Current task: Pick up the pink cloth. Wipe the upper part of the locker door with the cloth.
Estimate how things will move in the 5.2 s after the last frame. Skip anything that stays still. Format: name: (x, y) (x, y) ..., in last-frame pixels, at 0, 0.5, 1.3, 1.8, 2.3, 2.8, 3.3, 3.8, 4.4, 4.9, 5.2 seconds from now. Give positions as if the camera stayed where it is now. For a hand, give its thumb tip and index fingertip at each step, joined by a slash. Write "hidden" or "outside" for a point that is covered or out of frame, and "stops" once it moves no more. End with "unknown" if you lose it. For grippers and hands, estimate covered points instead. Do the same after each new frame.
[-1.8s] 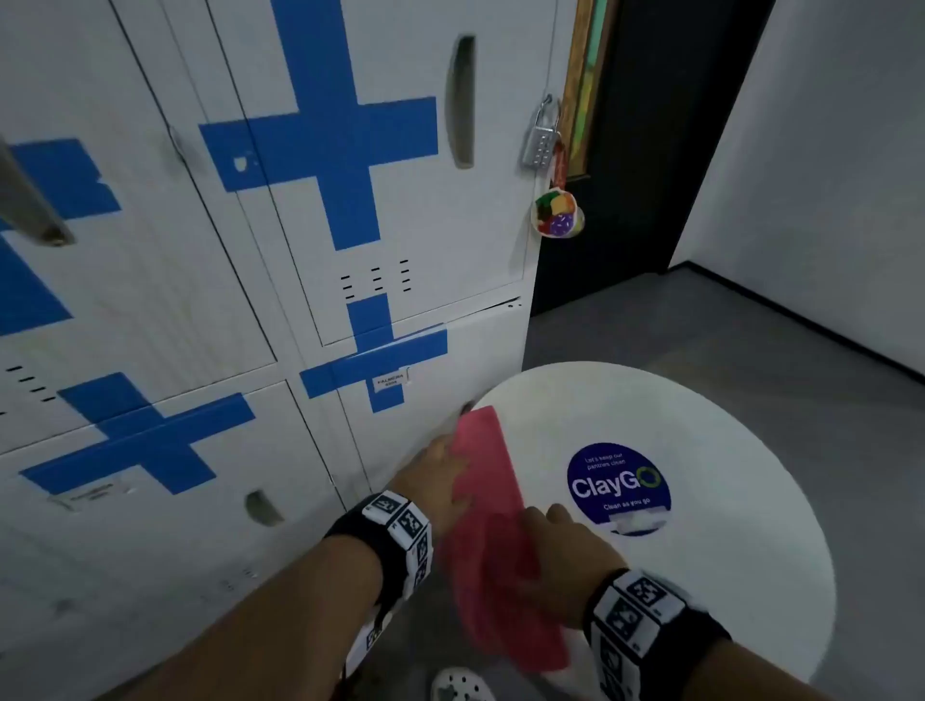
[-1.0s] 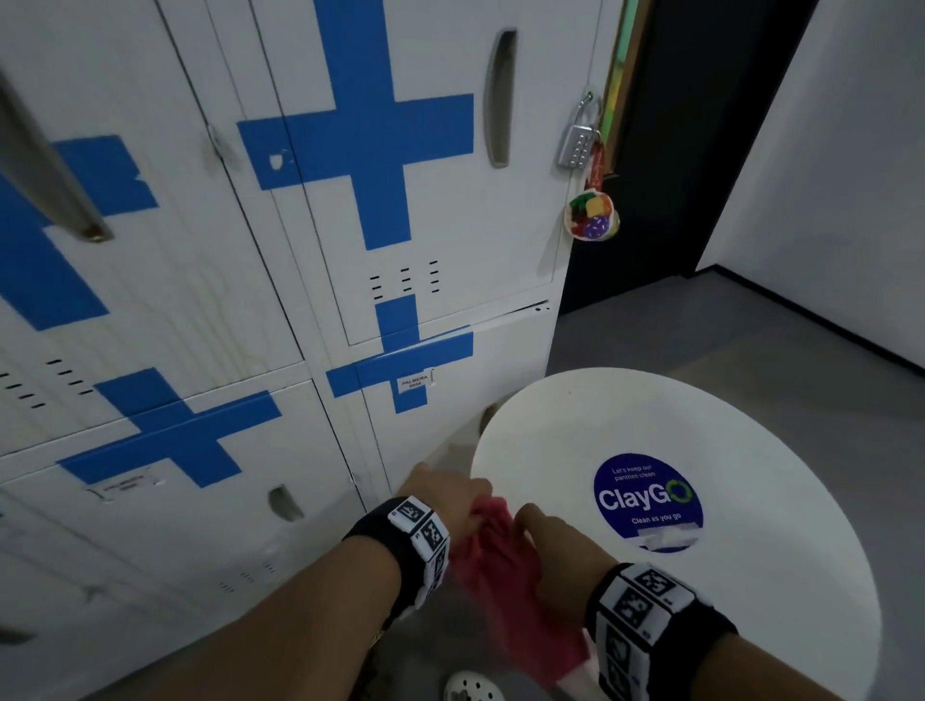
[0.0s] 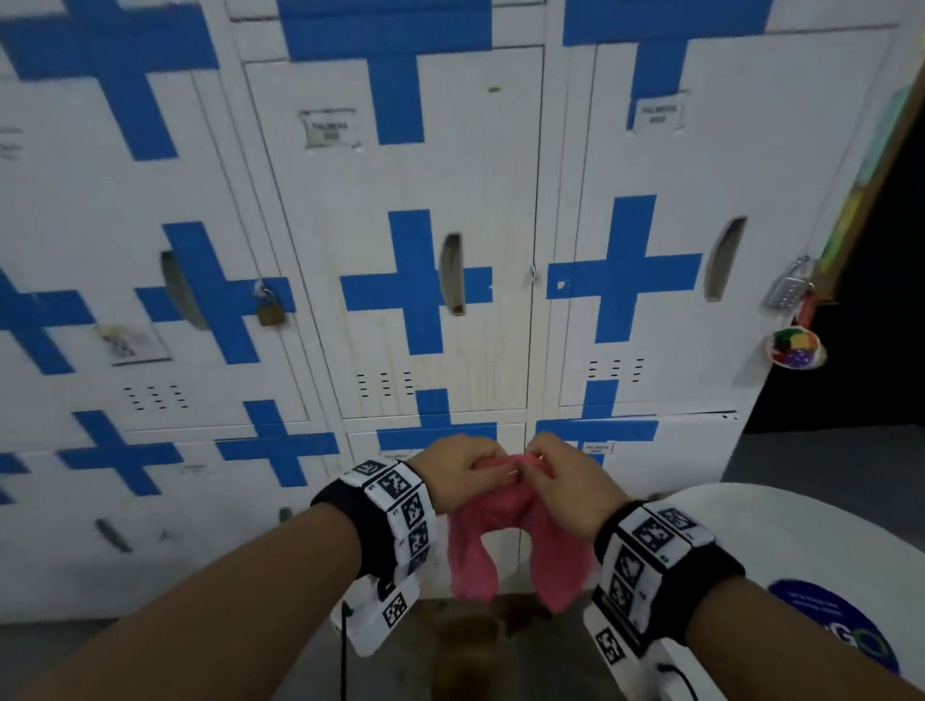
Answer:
pink cloth: (509, 517) (440, 477) (411, 382) (338, 240) (308, 199) (295, 181) (294, 175) (313, 181) (302, 183) (328, 172) (323, 172)
left hand: (515, 469)/(508, 475) (437, 411)/(434, 438) (406, 284)/(417, 291) (330, 186)/(319, 159) (287, 169)/(243, 121) (298, 152)/(261, 92) (304, 160)/(263, 75) (334, 144)/(296, 79) (296, 146)/(250, 87) (357, 136)/(334, 67) (331, 131)/(303, 59)
right hand: (517, 457)/(525, 471) (455, 400)/(460, 412) (434, 321)/(442, 330) (483, 228)/(485, 221) (489, 228)/(515, 163) stops

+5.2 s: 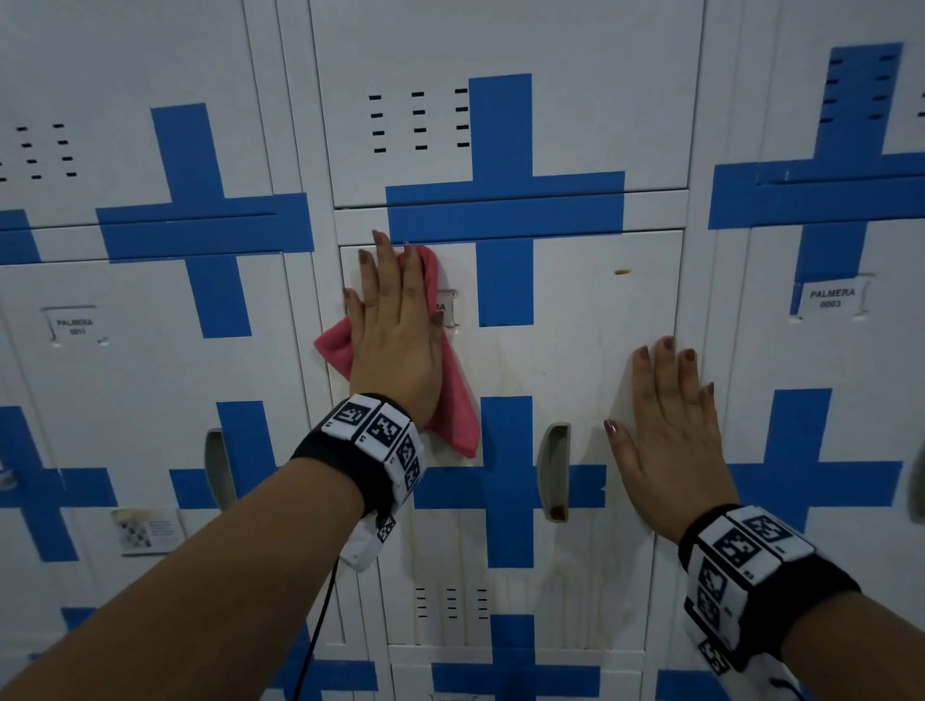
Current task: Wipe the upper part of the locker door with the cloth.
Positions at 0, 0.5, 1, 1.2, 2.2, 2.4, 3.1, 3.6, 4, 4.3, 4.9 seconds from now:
pink cloth: (408, 354) (387, 348) (425, 354) (422, 354) (430, 376) (404, 352) (405, 381) (375, 406) (372, 419) (384, 443) (389, 438)
left hand: (421, 309)/(402, 240) (399, 320)/(370, 235) (457, 334)/(468, 250) (441, 332)/(458, 260) (434, 394)/(486, 324) (428, 370)/(442, 283) (423, 413)/(469, 328) (398, 410)/(399, 333) (395, 426)/(400, 348) (397, 490)/(441, 395) (407, 440)/(405, 366)

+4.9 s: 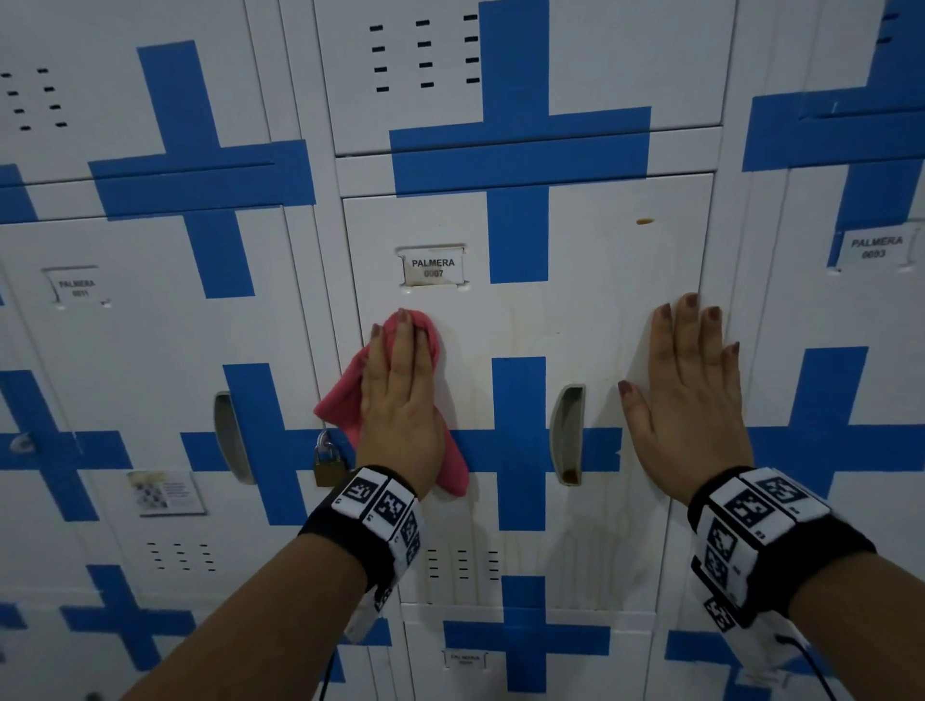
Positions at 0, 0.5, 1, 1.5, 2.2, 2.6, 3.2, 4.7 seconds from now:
pink cloth: (397, 400) (429, 410) (434, 406) (441, 393) (448, 370) (444, 368) (464, 353) (479, 358)
left hand: (417, 403)/(413, 326) (449, 445)/(483, 350) (458, 419)/(471, 333) (453, 412)/(500, 336) (456, 390)/(519, 317) (467, 379)/(498, 297) (476, 364)/(531, 291) (497, 365)/(552, 299)

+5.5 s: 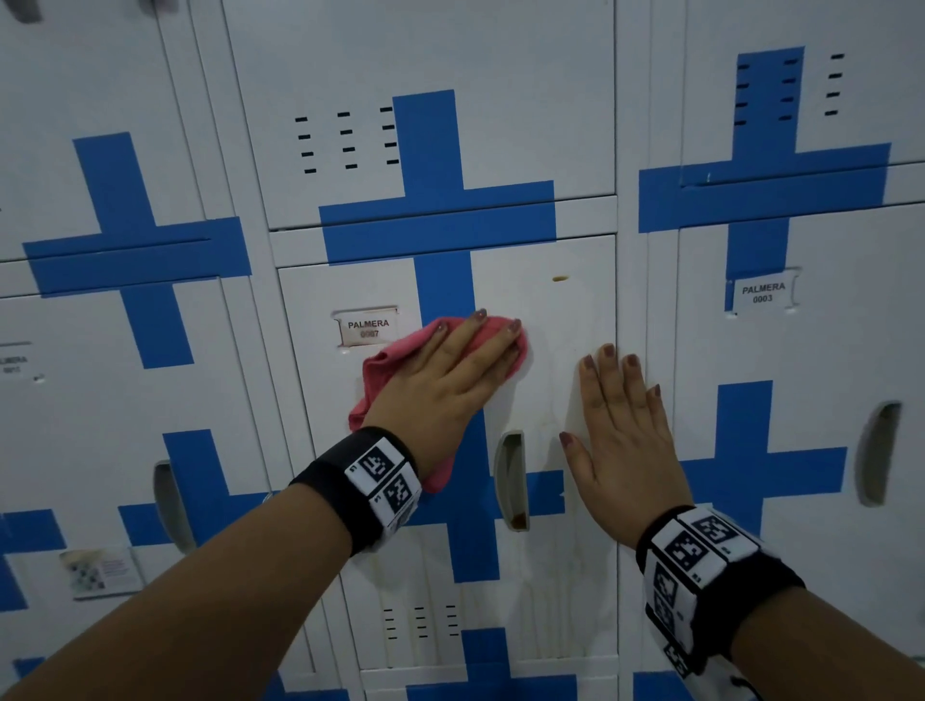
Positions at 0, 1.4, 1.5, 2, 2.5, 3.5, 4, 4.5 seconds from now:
pink cloth: (431, 387) (473, 389) (467, 379) (464, 339) (465, 378) (481, 379) (495, 336) (480, 393)
left hand: (452, 399)/(514, 343) (490, 401)/(550, 342) (483, 389)/(534, 321) (486, 345)/(514, 275) (480, 389)/(539, 335) (496, 393)/(560, 345) (510, 340)/(553, 262) (509, 398)/(551, 331)

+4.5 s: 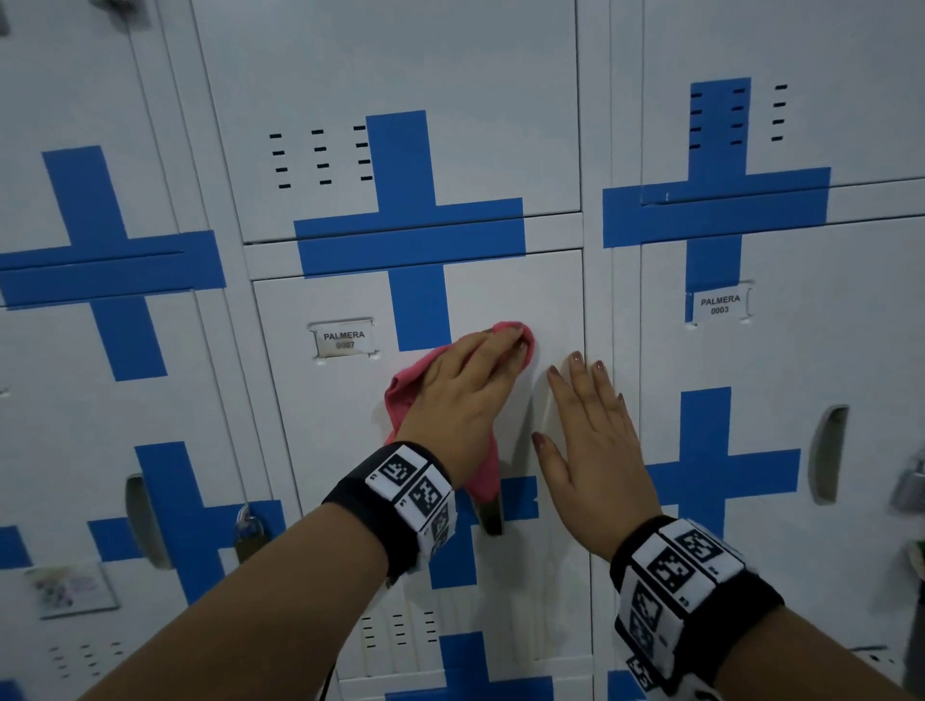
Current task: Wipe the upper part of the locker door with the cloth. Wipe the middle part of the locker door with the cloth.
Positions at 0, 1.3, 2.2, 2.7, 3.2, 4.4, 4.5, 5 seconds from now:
pink cloth: (455, 402) (534, 650) (594, 439) (561, 369) (544, 381) (562, 390) (569, 381) (536, 415)
left hand: (483, 406)/(523, 341) (501, 513)/(511, 494) (473, 397)/(479, 366) (443, 406)/(440, 345) stops
right hand: (543, 430)/(554, 367) (530, 555)/(493, 542) (595, 363)/(603, 327) (543, 341)/(573, 276) (546, 360)/(522, 294) (581, 379)/(543, 296) (591, 372)/(566, 282) (556, 428)/(504, 349)

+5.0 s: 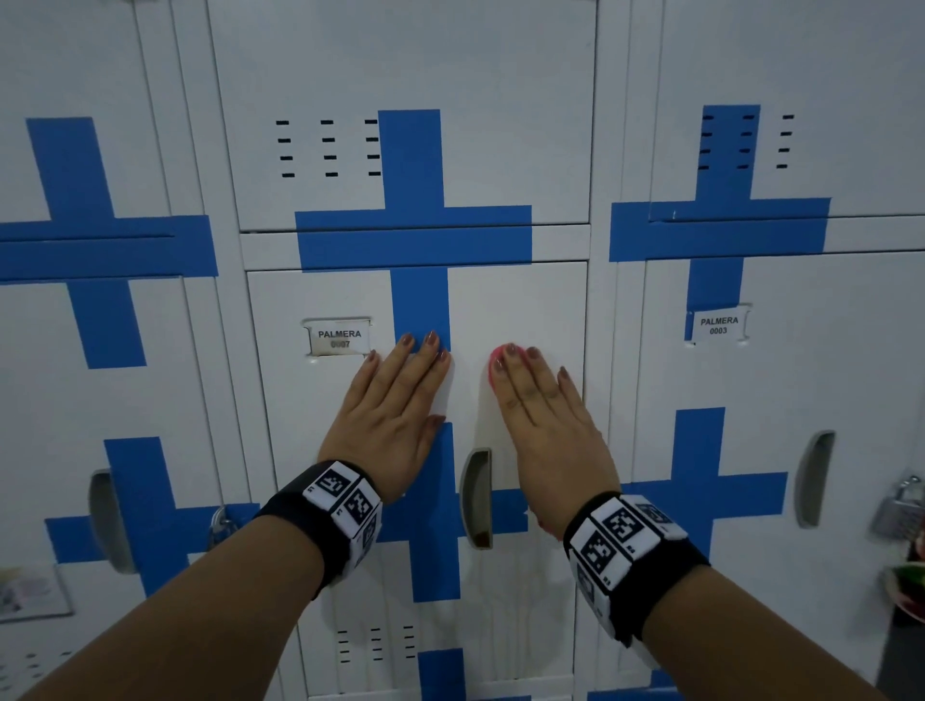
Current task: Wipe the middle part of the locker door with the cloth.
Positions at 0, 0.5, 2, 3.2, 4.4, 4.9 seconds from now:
pink cloth: (532, 426) (552, 428) (550, 422) (549, 418) (569, 444) (561, 469)
right hand: (552, 440)/(503, 358) (566, 426)/(553, 337) (571, 421)/(517, 345) (584, 435)/(525, 361) (582, 462)/(563, 370) (583, 474)/(525, 416)

